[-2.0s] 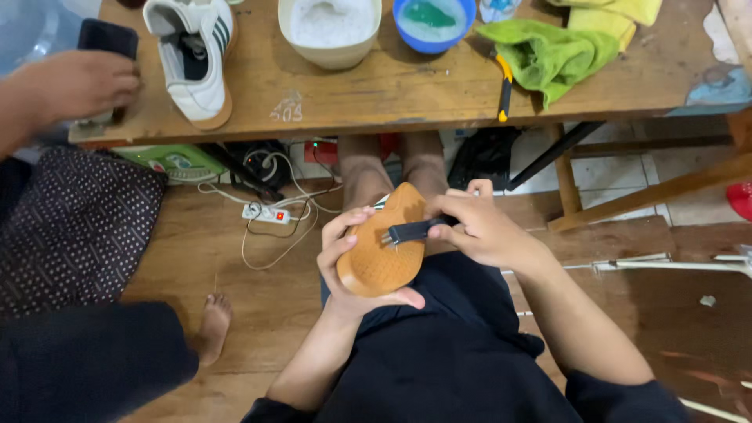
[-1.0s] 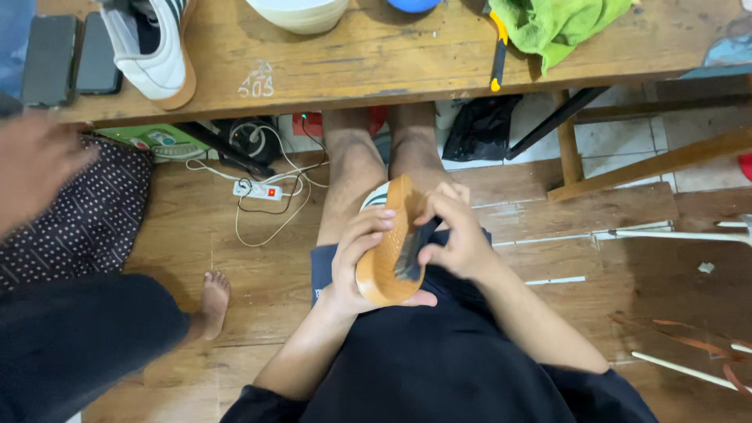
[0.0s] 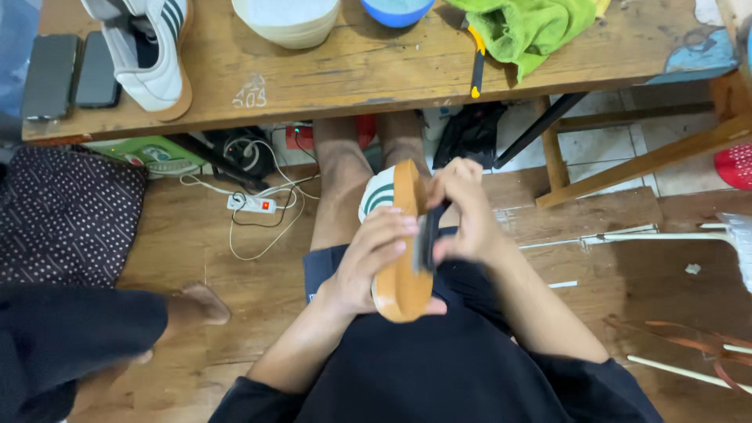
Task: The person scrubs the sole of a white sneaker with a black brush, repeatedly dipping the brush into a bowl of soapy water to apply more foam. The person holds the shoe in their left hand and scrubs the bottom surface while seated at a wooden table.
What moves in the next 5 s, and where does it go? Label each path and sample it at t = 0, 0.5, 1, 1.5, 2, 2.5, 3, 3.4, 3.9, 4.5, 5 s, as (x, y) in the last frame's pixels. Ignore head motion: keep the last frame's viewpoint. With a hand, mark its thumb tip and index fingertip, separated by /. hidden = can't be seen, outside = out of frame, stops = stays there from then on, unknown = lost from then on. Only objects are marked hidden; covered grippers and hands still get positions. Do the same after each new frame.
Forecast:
white sneaker with green stripes and gum sole: (399, 242) (402, 235) (398, 239) (396, 243) (395, 262) (399, 267) (397, 266) (393, 273) (396, 278) (401, 259) (338, 151)
black scrub brush: (430, 233) (435, 215) (435, 214) (427, 232) (428, 248) (428, 258) (424, 267) (430, 236) (435, 250) (432, 235) (417, 110)
left hand: (445, 315)/(407, 250) (432, 290)/(411, 249) (437, 309)/(401, 248) (438, 330)/(394, 258) (434, 333)/(394, 276) (451, 353)/(393, 282) (447, 348)/(397, 273) (450, 354)/(397, 277) (452, 359)/(402, 281) (446, 341)/(395, 252) (384, 218)/(316, 125)
right hand: (439, 274)/(435, 213) (435, 252)/(438, 199) (432, 252)/(440, 207) (428, 275)/(442, 216) (436, 296)/(444, 228) (432, 310)/(444, 235) (427, 327)/(435, 241) (436, 299)/(438, 222) (443, 307)/(447, 226) (444, 293)/(447, 211) (417, 126)/(424, 110)

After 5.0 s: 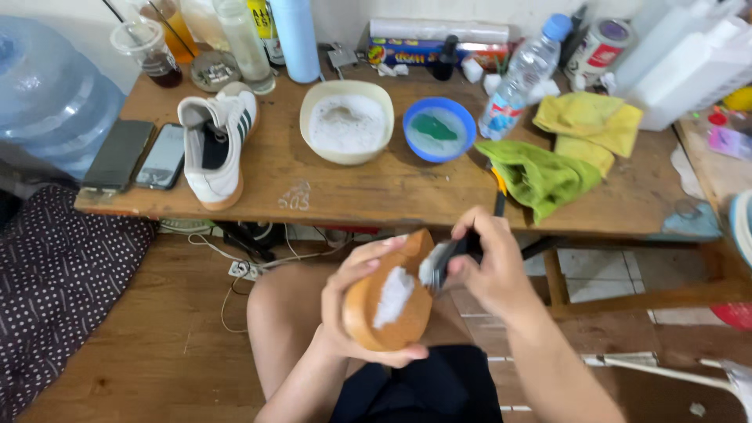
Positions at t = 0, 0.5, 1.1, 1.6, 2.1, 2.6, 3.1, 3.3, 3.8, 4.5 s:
white sneaker with green stripes and gum sole: (390, 294) (353, 223) (359, 228) (359, 230) (366, 230) (408, 213) (426, 201) (426, 199) (410, 237) (406, 404)
black scrub brush: (456, 253) (371, 105) (364, 121) (375, 104) (374, 114) (463, 130) (472, 111) (467, 130) (461, 167) (415, 307)
left hand: (424, 364)/(376, 270) (298, 228)/(314, 173) (303, 224)/(330, 177) (302, 224)/(330, 178) (307, 223)/(336, 177) (356, 197)/(383, 163) (377, 190)/(404, 153) (381, 194)/(402, 160) (361, 213)/(388, 179) (375, 271)/(444, 292)
right hand: (459, 275)/(459, 248) (398, 122)/(388, 109) (387, 129)/(385, 127) (399, 117)/(400, 119) (398, 125)/(401, 129) (477, 149)/(477, 142) (490, 129)/(489, 121) (483, 149)/(481, 140) (483, 196)/(468, 167) (412, 340)/(440, 280)

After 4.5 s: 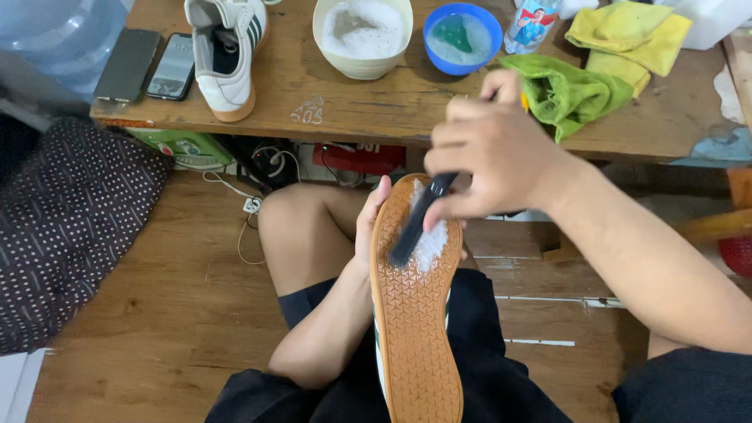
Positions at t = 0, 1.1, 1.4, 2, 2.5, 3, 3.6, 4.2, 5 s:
white sneaker with green stripes and gum sole: (414, 308) (426, 342) (433, 350) (410, 356) (417, 360) (424, 355) (423, 351) (426, 349) (428, 349)
black scrub brush: (428, 209) (461, 297) (487, 244) (494, 292) (465, 231) (456, 240) (467, 255) (473, 259) (502, 216)
left hand: (388, 184)/(457, 206) (396, 220)/(466, 219) (406, 227)/(494, 245) (376, 230)/(456, 232) (391, 228)/(468, 236) (408, 218)/(479, 250) (400, 216)/(485, 244) (403, 215)/(485, 237) (412, 215)/(497, 240)
right hand: (424, 238)/(454, 186) (462, 353)/(494, 266) (483, 291)/(539, 217) (489, 340)/(518, 248) (442, 265)/(510, 203) (450, 292)/(494, 208) (467, 300)/(488, 224) (471, 300)/(495, 226) (495, 246)/(534, 181)

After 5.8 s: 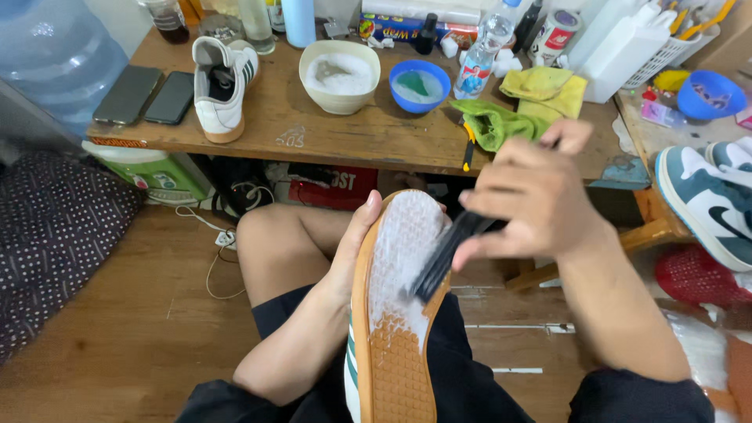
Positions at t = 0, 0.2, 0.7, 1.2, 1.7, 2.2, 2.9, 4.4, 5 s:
white sneaker with green stripes and gum sole: (394, 313) (392, 313) (391, 310) (385, 315) (388, 320) (391, 323) (394, 316) (397, 333) (389, 325)
black scrub brush: (458, 241) (451, 257) (447, 280) (447, 276) (452, 288) (470, 261) (462, 258) (410, 274) (395, 336)
left hand: (379, 200)/(440, 217) (375, 198)/(439, 215) (371, 184)/(442, 201) (360, 199)/(427, 218) (357, 202)/(429, 219) (364, 209)/(436, 223) (377, 200)/(445, 214) (393, 198)/(443, 213) (383, 198)/(441, 226)
right hand: (453, 272)/(467, 212) (444, 290)/(471, 229) (442, 317)/(469, 252) (442, 309)/(469, 242) (448, 326)/(469, 255) (469, 296)/(492, 234) (453, 298)/(482, 230) (407, 305)/(445, 235) (390, 371)/(418, 299)

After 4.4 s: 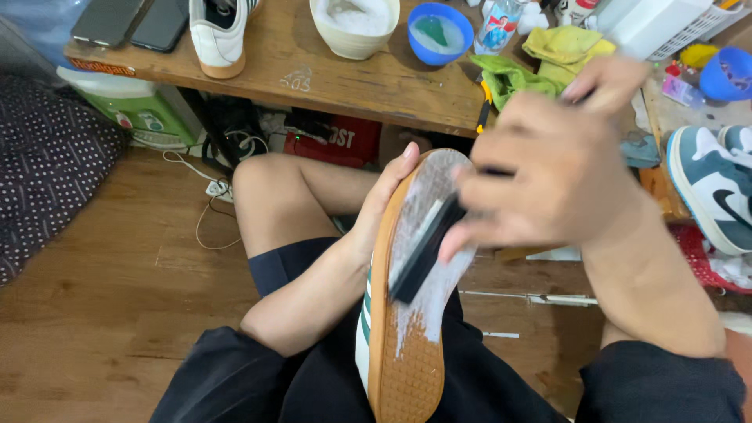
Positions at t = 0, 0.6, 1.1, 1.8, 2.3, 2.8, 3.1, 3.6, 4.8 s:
black scrub brush: (439, 230) (415, 292) (438, 307) (456, 308) (447, 281) (471, 198) (460, 223) (466, 198) (489, 202)
left hand: (418, 152)/(470, 172) (406, 152)/(465, 186) (402, 151)/(467, 180) (404, 152)/(469, 180) (402, 152)/(469, 183) (409, 151)/(469, 183) (402, 151)/(483, 183) (393, 149)/(479, 186) (407, 157)/(471, 169)
right hand: (438, 261)/(478, 192) (409, 326)/(441, 257) (434, 344)/(467, 276) (450, 340)/(489, 278) (437, 312)/(478, 249) (451, 225)/(498, 186) (452, 261)/(484, 201) (458, 229)/(486, 172) (482, 221)/(521, 181)

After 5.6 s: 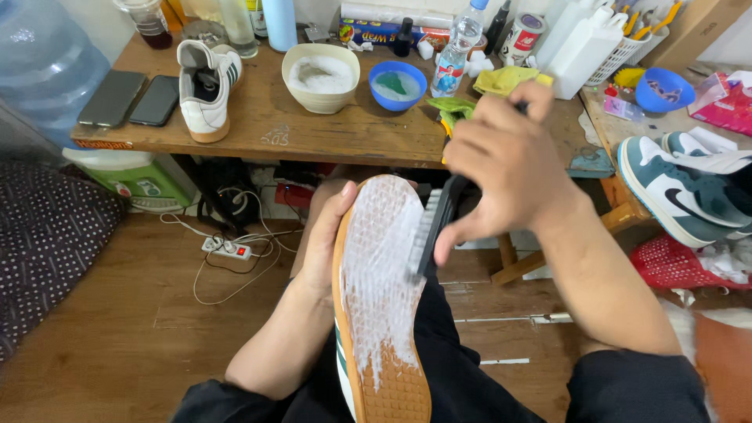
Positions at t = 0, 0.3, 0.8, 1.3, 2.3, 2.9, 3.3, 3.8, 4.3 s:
white sneaker with green stripes and gum sole: (381, 302) (375, 304) (378, 311) (383, 324) (380, 326) (384, 324) (378, 323) stops
black scrub brush: (444, 211) (436, 241) (441, 235) (402, 254) (396, 277) (435, 192) (420, 219) (435, 215) (438, 232)
left hand: (353, 190)/(410, 194) (347, 194)/(404, 197) (349, 197)/(411, 204) (368, 204)/(410, 211) (348, 199)/(415, 213) (353, 204)/(417, 214) (349, 201)/(411, 223) (347, 209)/(413, 228) (347, 206)/(405, 210)
right hand: (437, 277)/(472, 179) (426, 314)/(463, 217) (416, 297)/(468, 206) (372, 313)/(421, 225) (357, 335)/(427, 251) (403, 219)/(462, 190) (401, 258)/(444, 214) (416, 243)/(457, 205) (417, 261)/(472, 219)

